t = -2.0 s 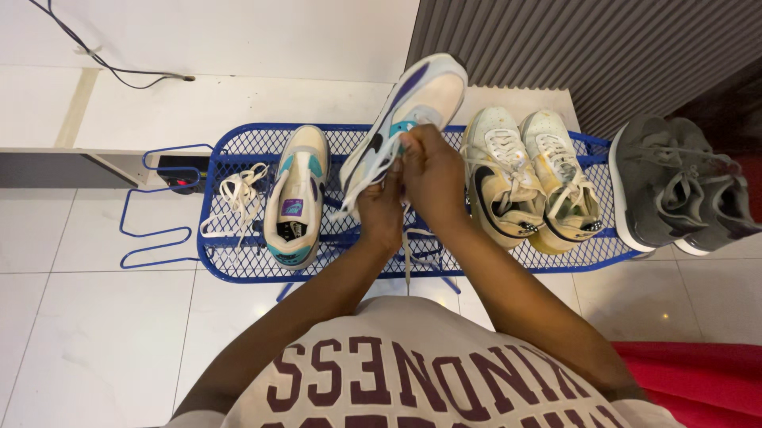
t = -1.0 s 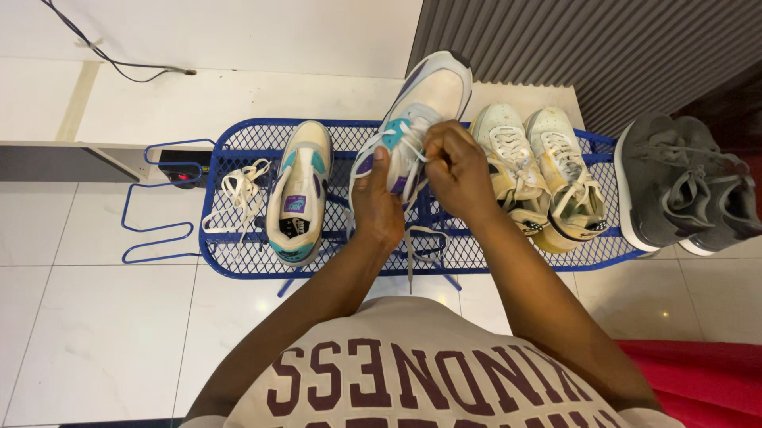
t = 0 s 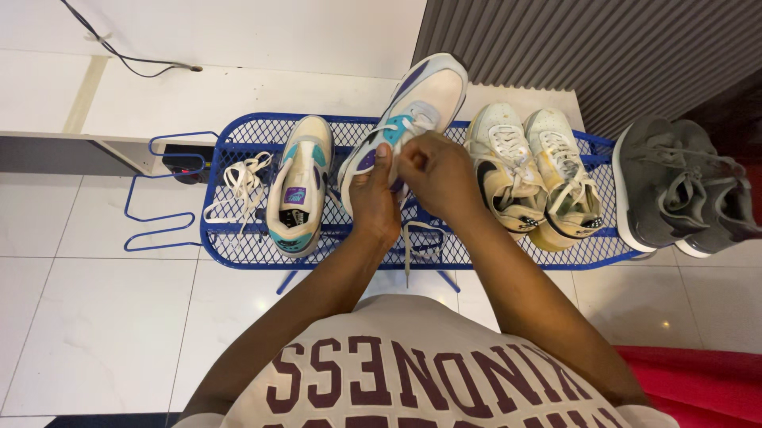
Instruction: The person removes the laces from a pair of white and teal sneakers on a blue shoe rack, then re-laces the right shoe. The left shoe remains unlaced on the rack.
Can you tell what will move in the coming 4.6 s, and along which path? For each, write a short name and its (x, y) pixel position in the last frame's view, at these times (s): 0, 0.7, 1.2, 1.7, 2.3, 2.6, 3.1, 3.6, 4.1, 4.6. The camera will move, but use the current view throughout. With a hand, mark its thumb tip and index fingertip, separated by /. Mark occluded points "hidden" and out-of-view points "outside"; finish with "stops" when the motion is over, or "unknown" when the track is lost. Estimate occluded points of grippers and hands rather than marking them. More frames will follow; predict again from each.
white and teal sneaker: (402, 133) (403, 149) (405, 155) (402, 146) (395, 139) (395, 145) (406, 146) (405, 148) (395, 146) (402, 136)
white shoelace: (406, 152) (408, 162) (410, 173) (406, 151) (410, 165) (401, 165) (413, 153) (417, 150) (414, 240) (412, 195)
left hand: (381, 148)/(393, 148) (382, 161)/(393, 160) (377, 165)/(389, 162) (377, 160)/(393, 165) (366, 151)/(382, 154) (366, 155)/(383, 158) (377, 161)/(393, 163) (383, 166)/(401, 172) (376, 169)/(391, 169) (368, 160)/(384, 153)
right hand: (399, 167)/(409, 166) (411, 164)/(420, 156) (423, 192)/(423, 185) (425, 158)/(427, 162) (424, 155)/(429, 152) (397, 179)/(404, 173) (414, 158)/(422, 153) (424, 158)/(428, 147) (410, 159)/(413, 153) (423, 172)/(425, 151)

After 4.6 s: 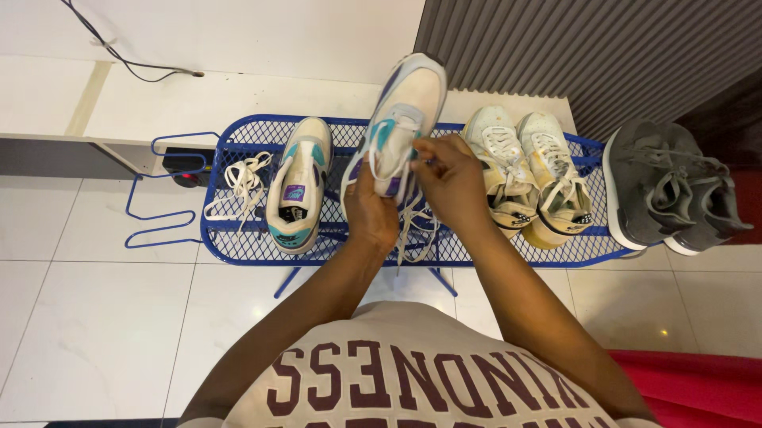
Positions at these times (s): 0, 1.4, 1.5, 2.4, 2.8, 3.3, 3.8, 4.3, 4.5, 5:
white and teal sneaker: (395, 134) (396, 143) (395, 140) (401, 148) (404, 143) (393, 146) (396, 168) (390, 214) (392, 214) (388, 202)
white shoelace: (405, 190) (361, 199) (363, 178) (372, 194) (384, 179) (382, 172) (389, 169) (396, 185) (397, 186) (413, 203)
left hand: (363, 158)/(378, 152) (361, 153)/(384, 155) (369, 167)/(384, 164) (377, 161)/(392, 162) (378, 163)/(384, 158) (382, 159)/(392, 156) (411, 181)/(409, 166) (407, 207)/(404, 195) (402, 190)/(398, 191) (406, 171)/(397, 186)
right hand: (415, 168)/(416, 148) (368, 192)/(369, 185) (384, 182)/(382, 167) (399, 168)/(392, 162) (418, 133)/(420, 137) (420, 164)/(423, 158) (423, 173)/(420, 168) (399, 173)/(395, 156) (422, 171)/(415, 154) (426, 188)/(425, 195)

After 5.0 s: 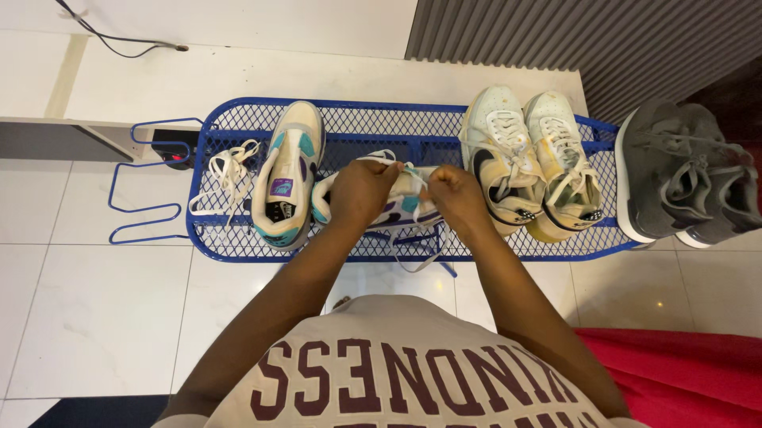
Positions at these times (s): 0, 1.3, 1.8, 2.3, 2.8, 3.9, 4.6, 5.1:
white and teal sneaker: (385, 196) (391, 203) (400, 208) (394, 207) (394, 206) (395, 208) (395, 198) (396, 197)
white shoelace: (412, 196) (413, 232) (428, 232) (424, 233) (424, 225) (419, 233) (428, 216) (425, 219)
left hand: (404, 163)/(395, 177) (409, 205)/(421, 189) (412, 190)/(426, 189) (422, 191)/(423, 184) (419, 188)/(422, 185) (417, 191)/(422, 189) (419, 208)/(417, 198) (417, 214)/(412, 205)
right hand: (426, 180)/(424, 188) (417, 201)/(431, 212) (429, 283)/(430, 284) (418, 216)/(427, 220) (422, 205)/(428, 210) (423, 198)/(435, 210) (450, 168)/(456, 156) (424, 180)/(429, 194)

